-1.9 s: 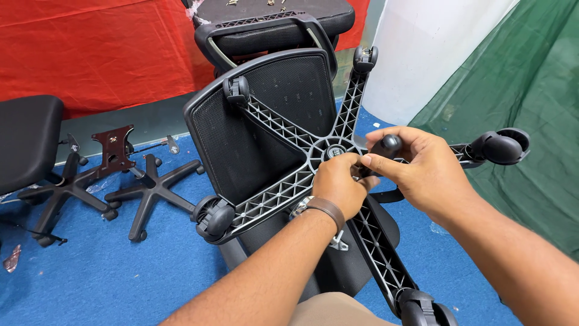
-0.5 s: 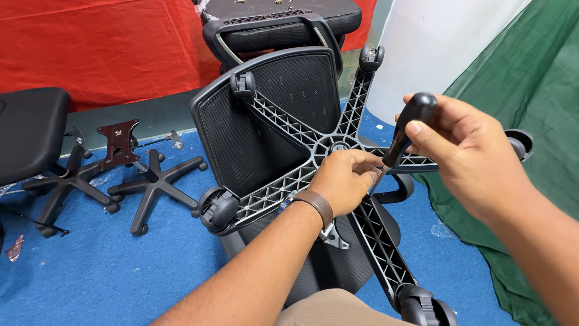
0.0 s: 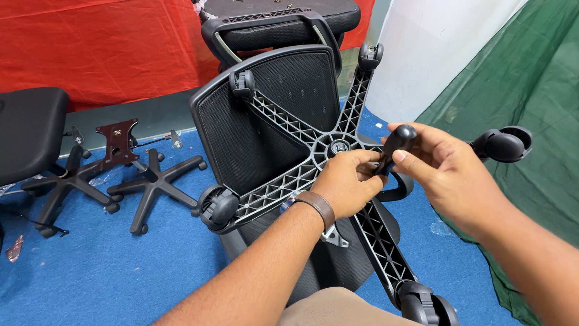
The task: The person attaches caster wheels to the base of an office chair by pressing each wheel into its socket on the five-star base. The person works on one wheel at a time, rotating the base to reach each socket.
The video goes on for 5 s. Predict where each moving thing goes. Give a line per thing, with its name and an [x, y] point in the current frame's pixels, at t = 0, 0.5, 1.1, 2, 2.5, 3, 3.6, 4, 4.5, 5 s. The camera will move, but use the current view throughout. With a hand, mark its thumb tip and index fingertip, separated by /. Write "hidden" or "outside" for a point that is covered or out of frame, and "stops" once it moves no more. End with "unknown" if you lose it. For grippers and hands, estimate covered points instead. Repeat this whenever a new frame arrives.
left hand: [384, 180]/[384, 159] [387, 183]/[381, 167] [391, 187]/[379, 177] [393, 184]/[379, 171] [389, 182]/[379, 170] [387, 182]/[379, 169] [391, 180]/[380, 165] [390, 183]/[376, 174] stops
right hand: [395, 155]/[387, 132] [384, 157]/[395, 147] [382, 160]/[383, 146] [380, 153]/[386, 136] [384, 152]/[383, 134] [389, 153]/[381, 129] [381, 152]/[388, 136] [383, 156]/[377, 133] [386, 156]/[380, 137] [381, 157]/[372, 136]

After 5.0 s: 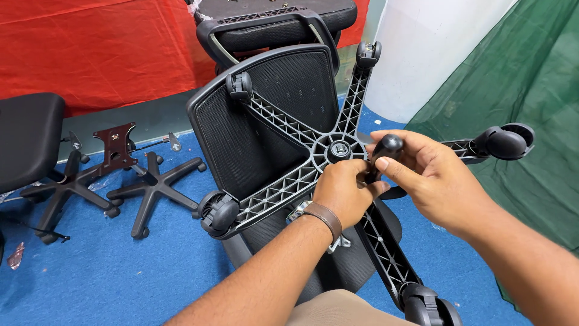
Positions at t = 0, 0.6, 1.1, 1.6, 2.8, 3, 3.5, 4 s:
black-handled screwdriver: [379, 160] [379, 159] [382, 163] [384, 160] [381, 165] [389, 163] [394, 169] [382, 161]
right hand: [380, 161]/[370, 140] [383, 158]/[376, 135] [380, 164]/[387, 152] [380, 162]/[382, 148] [382, 170]/[379, 153] [393, 169]/[386, 145] [384, 166]/[385, 148] [384, 164]/[381, 151]

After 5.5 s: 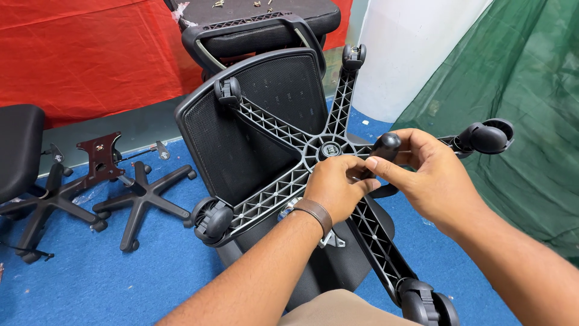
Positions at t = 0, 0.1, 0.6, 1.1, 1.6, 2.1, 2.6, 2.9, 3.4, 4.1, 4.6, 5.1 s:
black-handled screwdriver: [376, 157] [378, 157] [380, 156] [378, 156] [381, 158] [380, 161] [378, 163] [376, 163] [380, 162] [382, 164] [383, 165] [395, 158]
left hand: [378, 186]/[371, 171] [379, 187]/[370, 173] [378, 186]/[370, 171] [377, 185]/[369, 172] [381, 187]/[375, 174] [383, 188]/[371, 174] [380, 187]/[370, 177] [380, 188]/[368, 178] [379, 189]/[369, 178] [382, 192]/[372, 180] [379, 199]/[367, 188] [376, 198]/[370, 186]
right hand: [374, 163]/[379, 150] [375, 162]/[379, 151] [378, 157]/[380, 144] [381, 156]/[377, 137] [378, 161]/[381, 148] [370, 165]/[375, 152] [372, 168]/[368, 147] [370, 170]/[374, 162] [368, 169]/[375, 156] [367, 168]/[372, 157] [370, 167]/[369, 153] [390, 151]/[398, 141]

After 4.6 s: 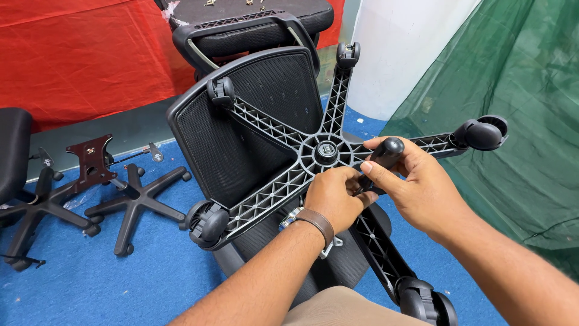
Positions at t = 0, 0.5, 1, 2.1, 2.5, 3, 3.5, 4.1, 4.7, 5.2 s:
black-handled screwdriver: [378, 164] [390, 157] [391, 169] [377, 178] [380, 181] [382, 182] [381, 180] [375, 175] [381, 179] [377, 179]
left hand: [375, 198]/[363, 187] [372, 197]/[365, 185] [371, 214]/[371, 207] [383, 208]/[369, 196] [386, 209]/[371, 195] [385, 208]/[370, 197] stops
right hand: [365, 166]/[364, 152] [385, 150]/[393, 140] [391, 165]/[388, 149] [368, 183]/[378, 164] [372, 182]/[380, 162] [372, 178]/[381, 164] [373, 180]/[371, 161] [376, 181]/[375, 160] [373, 176]/[376, 162] [373, 182]/[373, 161]

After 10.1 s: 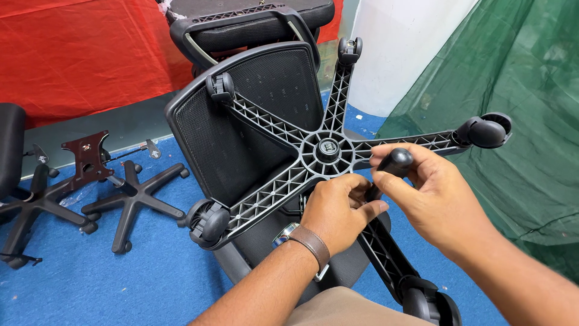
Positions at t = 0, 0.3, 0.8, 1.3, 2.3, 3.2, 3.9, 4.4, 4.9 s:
right hand: [379, 177]/[375, 159] [380, 179]/[371, 162] [378, 180]/[369, 166] [375, 181]/[371, 159] [377, 176]/[382, 166] [374, 179]/[379, 161] [378, 185]/[366, 167] [385, 175]/[382, 160] [384, 168]/[381, 156]

